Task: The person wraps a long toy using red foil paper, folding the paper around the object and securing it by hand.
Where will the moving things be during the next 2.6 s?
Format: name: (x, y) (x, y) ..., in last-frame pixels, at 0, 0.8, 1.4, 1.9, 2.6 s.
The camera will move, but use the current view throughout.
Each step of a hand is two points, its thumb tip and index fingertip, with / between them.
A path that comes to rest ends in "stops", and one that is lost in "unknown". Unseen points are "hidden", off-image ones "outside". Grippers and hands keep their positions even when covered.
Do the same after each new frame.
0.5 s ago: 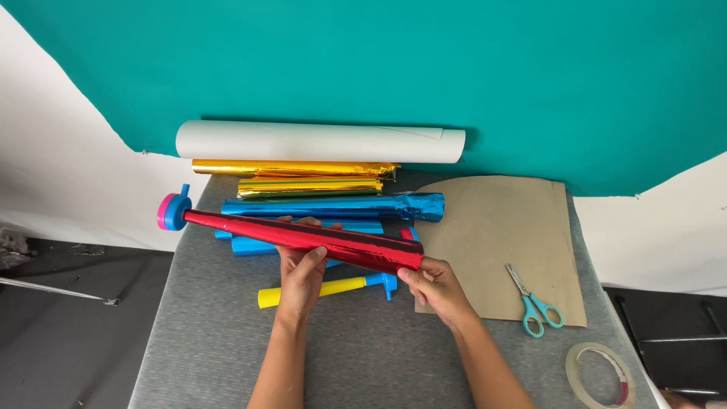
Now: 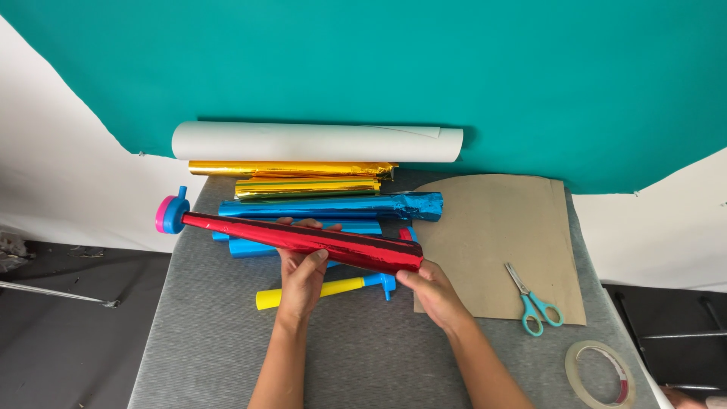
red foil-wrapped toy horn: (296, 237) (284, 251) (301, 237) (346, 247) (430, 242)
left hand: (329, 253)/(291, 219) (332, 252)/(305, 232) (323, 242)/(302, 220) (322, 252)/(320, 238) (367, 280)/(381, 254)
right hand: (398, 270)/(385, 255) (400, 258)/(398, 241) (404, 252)/(402, 244) (461, 233)/(457, 217) (534, 234)/(530, 221)

